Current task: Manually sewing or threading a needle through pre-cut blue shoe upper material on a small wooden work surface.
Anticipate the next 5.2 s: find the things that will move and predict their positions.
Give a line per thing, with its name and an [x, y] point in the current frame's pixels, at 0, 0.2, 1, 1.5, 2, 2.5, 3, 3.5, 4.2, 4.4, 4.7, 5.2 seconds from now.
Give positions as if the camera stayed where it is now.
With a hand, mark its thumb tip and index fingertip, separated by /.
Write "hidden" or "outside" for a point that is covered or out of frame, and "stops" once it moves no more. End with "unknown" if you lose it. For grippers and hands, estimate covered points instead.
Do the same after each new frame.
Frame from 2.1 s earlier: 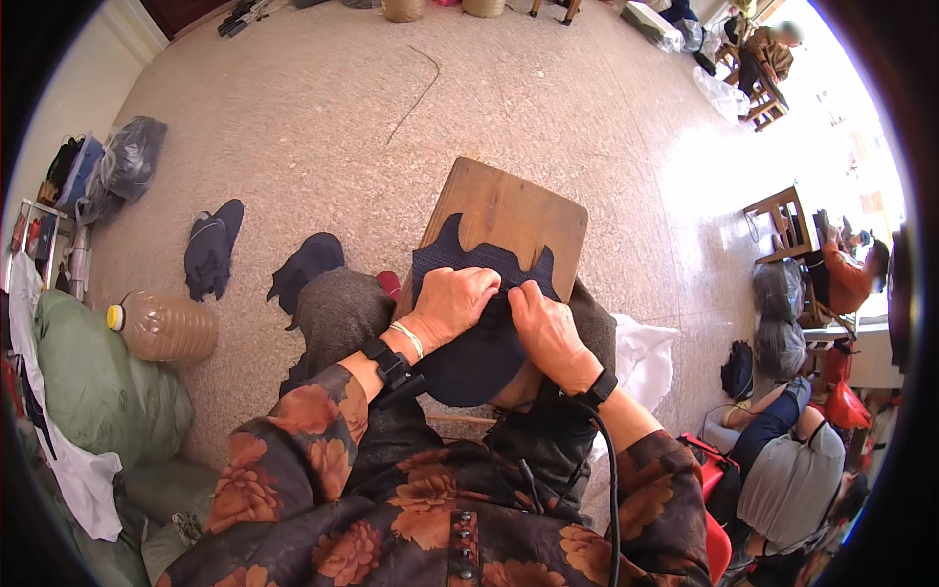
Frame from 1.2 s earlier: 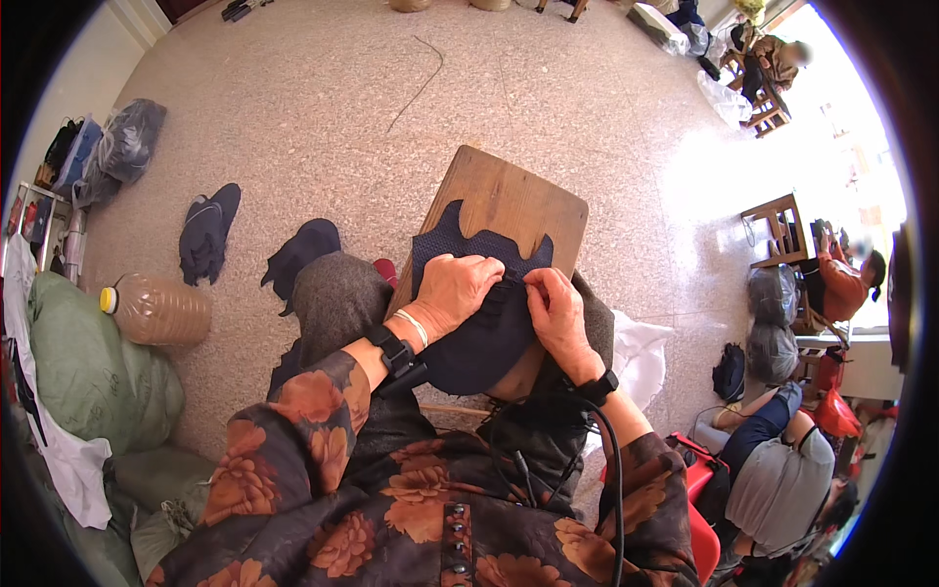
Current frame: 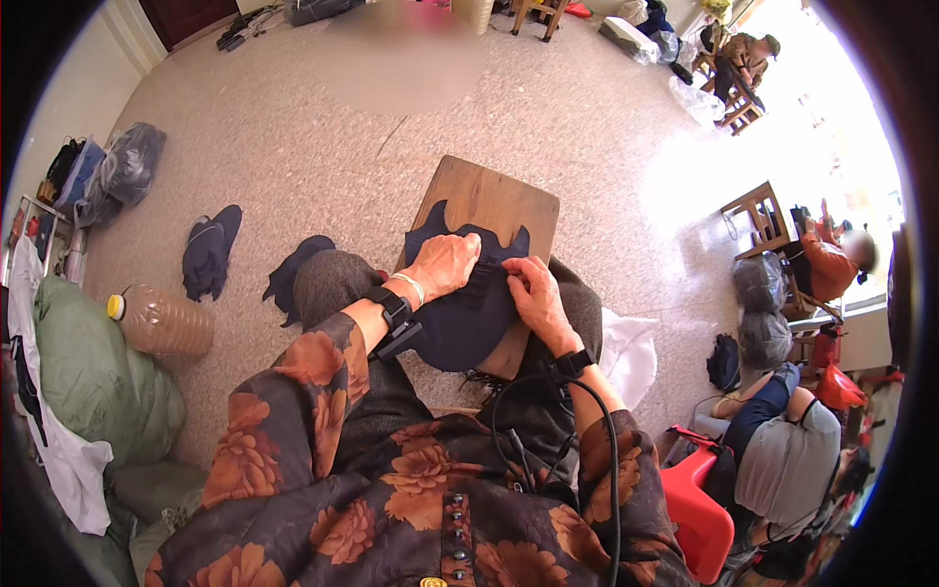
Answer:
laced navy shoe upper: [472, 289] [469, 289] [468, 285] [469, 288] [347, 168] [275, 276] [265, 329] [306, 291] [305, 281] [307, 279] [310, 278] [317, 285]
left hand: [475, 253]/[467, 253] [467, 251]/[464, 245] [434, 285]/[411, 262] [442, 328]/[426, 330] [324, 199]/[321, 231] [268, 285]/[269, 298] [261, 337]/[266, 347] [313, 305]/[324, 308] [313, 288]/[324, 300] [327, 273]/[344, 272] [352, 273]/[364, 281] [303, 302]/[296, 311]
right hand: [511, 276]/[507, 263] [512, 277]/[507, 267] [522, 281]/[519, 271] [523, 282]/[519, 272] [545, 269]/[544, 258] [520, 260]/[522, 227] [517, 272]/[528, 229] [516, 269]/[535, 225] [515, 268]/[536, 225] unknown

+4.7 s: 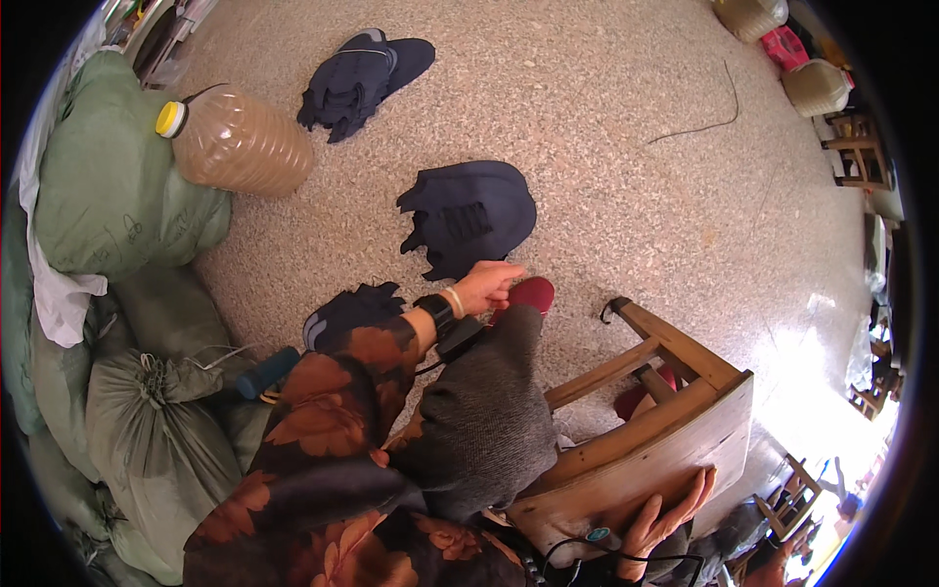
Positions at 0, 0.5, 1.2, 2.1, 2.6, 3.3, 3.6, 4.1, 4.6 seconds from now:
laced navy shoe upper: [467, 217] [467, 221] [472, 233] stops
unlaced navy shoe upper: [357, 311] [357, 311] [357, 311] [357, 311] [372, 335] [375, 336] [374, 336] [352, 351] [292, 456]
left hand: [520, 260]/[524, 273] [437, 224]/[421, 220] [454, 250]/[448, 264] [367, 341]/[372, 317] [356, 319]/[358, 313] [357, 323]/[360, 315] [350, 331]/[351, 333] [344, 333]/[342, 325] [303, 351]/[274, 345]
right hand: [658, 496]/[708, 472] [659, 498]/[709, 475] [663, 493]/[710, 469] [674, 492]/[718, 468] [672, 492]/[717, 468] [666, 494]/[713, 471] [667, 493]/[712, 472] [673, 466]/[713, 449] [677, 496]/[705, 470]

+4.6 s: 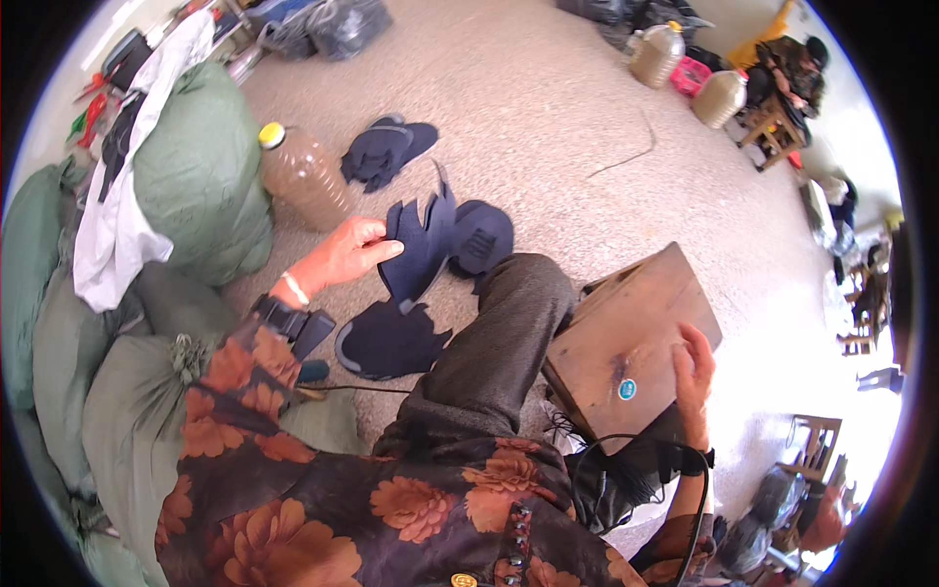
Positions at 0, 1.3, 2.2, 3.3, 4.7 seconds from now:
unlaced navy shoe upper: [420, 247] [524, 307] [685, 318] [642, 348] [629, 335]
navy shoe upper with gray toe edge: hidden [512, 379] [394, 324] [410, 367] hidden
left hand: [397, 251]/[371, 255] [454, 263]/[465, 285] [389, 309]/[385, 311] [545, 244]/[543, 264] [609, 368]/[604, 356]
right hand: [675, 350]/[685, 324] [571, 343]/[568, 343] [681, 364]/[683, 354] [656, 404]/[652, 397] [610, 490]/[621, 477]

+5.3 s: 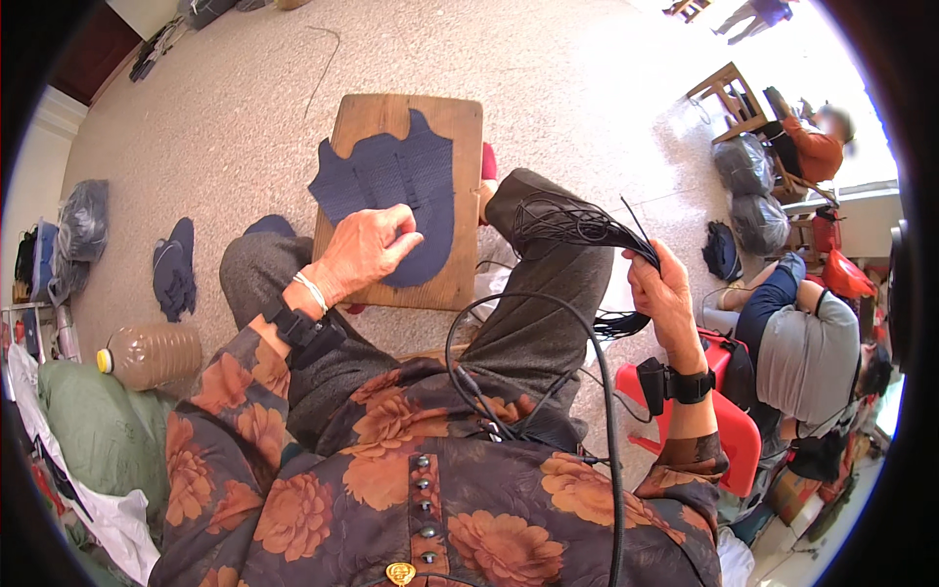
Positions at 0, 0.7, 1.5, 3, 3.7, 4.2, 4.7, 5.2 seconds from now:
bundle of black laces: [624, 242] [653, 224] [656, 239] [514, 311] [514, 311] [514, 311] [514, 311] hidden
single black lace: hidden [526, 192] [510, 182] [445, 220] [440, 192] [600, 258] [432, 248] [425, 245]
left hand: [418, 236]/[407, 232] [494, 196]/[492, 187] [455, 179]/[462, 191] [442, 231]/[425, 229] [228, 231]/[220, 247] [309, 215]/[297, 221] [370, 213]/[379, 206] [420, 217]/[425, 199]
right hand: [635, 259]/[627, 256] [678, 245]/[662, 245] [687, 254]/[670, 249] [463, 241]/[428, 197] [681, 202]/[668, 221] [672, 201]/[660, 213] [478, 227]/[470, 232] [429, 243]/[426, 254]

